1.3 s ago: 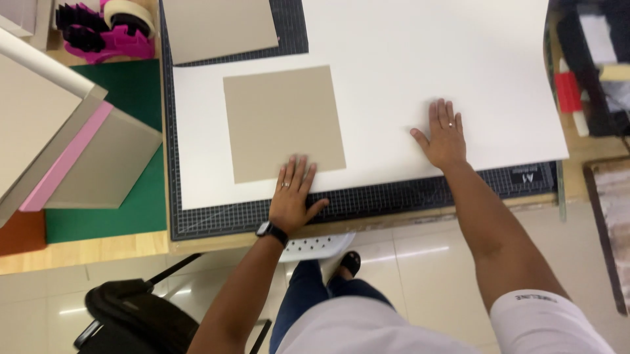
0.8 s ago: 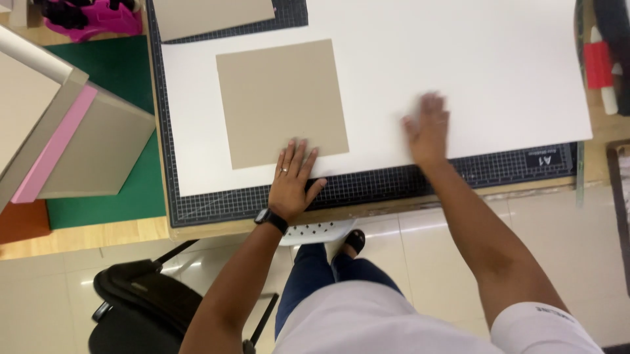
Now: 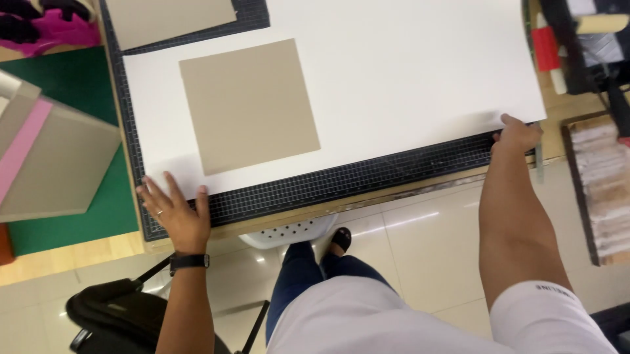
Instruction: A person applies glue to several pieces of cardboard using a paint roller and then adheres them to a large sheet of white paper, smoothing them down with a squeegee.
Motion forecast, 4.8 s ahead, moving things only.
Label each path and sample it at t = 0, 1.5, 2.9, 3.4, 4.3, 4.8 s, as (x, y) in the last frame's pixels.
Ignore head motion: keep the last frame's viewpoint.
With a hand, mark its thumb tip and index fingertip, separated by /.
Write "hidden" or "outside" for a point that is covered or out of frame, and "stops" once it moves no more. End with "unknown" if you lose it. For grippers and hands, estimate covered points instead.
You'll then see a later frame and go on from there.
large white paper sheet: (364, 79) (353, 66) (336, 275) (358, 165) (342, 142) (341, 134)
left hand: (203, 189)/(165, 172) (263, 170)/(263, 143) (157, 309)/(176, 266) (203, 123)/(200, 96) (267, 114)/(249, 83) (272, 115)/(251, 86)
right hand: (504, 115)/(527, 121) (404, 120)/(402, 127) unknown

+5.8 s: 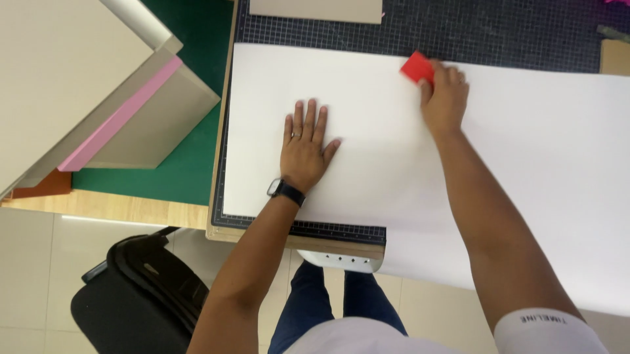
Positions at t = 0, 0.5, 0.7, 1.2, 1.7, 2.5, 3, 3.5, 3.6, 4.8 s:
red squeegee: (419, 69) (387, 85) (344, 66) (359, 88) (280, 173) (441, 179) (427, 68) (429, 146) (427, 172) (444, 189)
left hand: (339, 140)/(325, 107) (298, 141)/(283, 112) (292, 144)/(277, 114) (268, 141)/(261, 114) (259, 142)/(266, 120) (286, 141)/(282, 117) (366, 157)/(361, 125) (397, 139)/(393, 109) stops
right hand: (420, 81)/(432, 62) (387, 100)/(401, 77) (345, 81)/(361, 54) (360, 104)/(373, 81) (297, 181)/(292, 157) (435, 184)/(454, 167) (431, 81)/(438, 56) (420, 152)/(440, 139) (417, 175)/(438, 163) (436, 194)/(446, 197)

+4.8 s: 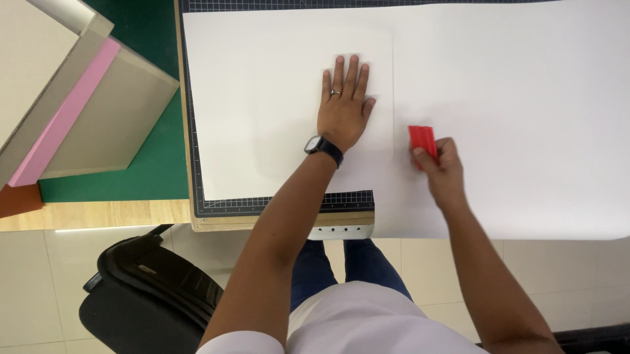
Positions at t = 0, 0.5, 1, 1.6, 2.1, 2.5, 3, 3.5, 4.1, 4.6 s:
red squeegee: (423, 143) (388, 130) (375, 80) (381, 158) (380, 162) (377, 150) (375, 141) (379, 138) (356, 177) (294, 182)
left hand: (373, 98)/(366, 66) (352, 98)/(340, 65) (352, 98)/(340, 65) (305, 108)/(297, 74) (296, 116)/(287, 85) (328, 202)/(325, 170) (325, 209)/(319, 181) (325, 209)/(320, 182) (322, 210)/(316, 187) (316, 214)/(311, 194)
right hand: (418, 151)/(428, 151) (394, 133)/(390, 113) (380, 86)/(381, 67) (387, 162)/(381, 148) (384, 165)/(381, 150) (379, 157)/(380, 138) (377, 150)/(380, 131) (382, 150)/(382, 131) (364, 182)/(356, 171) (307, 185)/(294, 177)

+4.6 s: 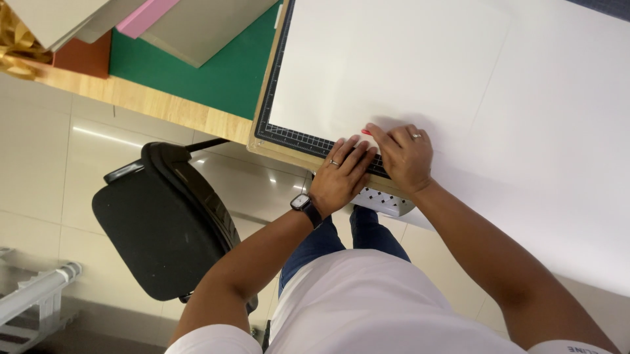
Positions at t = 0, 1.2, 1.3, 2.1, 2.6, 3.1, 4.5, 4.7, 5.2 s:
red squeegee: (367, 132) (331, 118) (342, 114) outside outside outside outside (357, 34) (345, 54)
left hand: (373, 172)/(378, 150) (340, 162)/(345, 147) (344, 161)/(347, 145) (432, 104)/(429, 62) (418, 55)/(396, 9) (417, 52)/(397, 7) (388, 130)/(380, 96) (378, 152)/(368, 119) (373, 157)/(366, 128)
right hand: (379, 139)/(370, 126) (339, 125)/(341, 98) (349, 125)/(352, 97) (506, 2)/outside outside outside outside (375, 47)/(366, 22) (362, 61)/(357, 46)

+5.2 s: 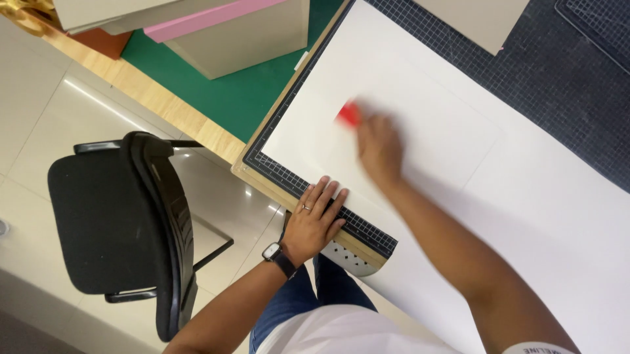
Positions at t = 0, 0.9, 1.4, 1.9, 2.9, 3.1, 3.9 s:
red squeegee: (349, 115) (458, 115) (494, 131) (487, 140) (518, 132) (495, 150) (466, 197)
left hand: (347, 217)/(348, 189) (348, 218)/(351, 191) (349, 218)/(350, 191) (348, 218)/(353, 194) (437, 178)/(445, 148) (453, 170)/(460, 138) (456, 171)/(463, 136)
right hand: (363, 126)/(362, 112) (451, 135)/(464, 114) (487, 148)/(503, 125) (480, 156)/(496, 137) (512, 138)/(526, 136) (488, 151)/(492, 163) (461, 197)/(462, 213)

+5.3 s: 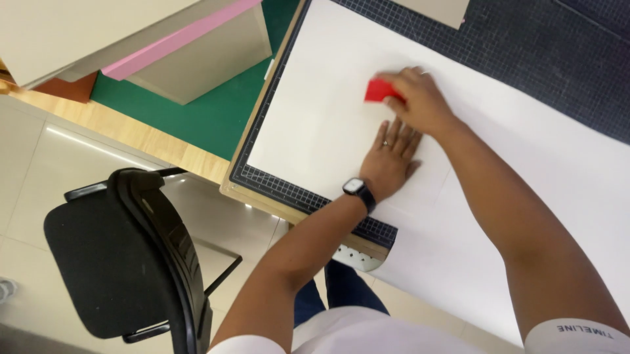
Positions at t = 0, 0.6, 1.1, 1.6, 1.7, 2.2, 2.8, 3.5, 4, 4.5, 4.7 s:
red squeegee: (381, 91) (358, 47) (347, 64) (325, 116) (319, 129) (305, 160) (373, 67) (323, 155) (356, 179) (406, 69) (391, 74)
left hand: (419, 163)/(419, 132) (421, 135)/(410, 97) (420, 134)/(409, 97) (418, 135)/(408, 107) (417, 136)/(408, 107) (424, 139)/(415, 101) (347, 214)/(348, 181) (331, 223)/(334, 195) (328, 224)/(334, 199) stops
right hand: (390, 100)/(380, 76) (366, 44)/(346, 40) (352, 50)/(335, 54) (335, 101)/(315, 110) (327, 115)/(310, 122) (311, 145)/(297, 149) (387, 85)/(377, 60) (337, 162)/(330, 144) (362, 187)/(360, 164) (410, 95)/(423, 62) (403, 96)/(416, 68)

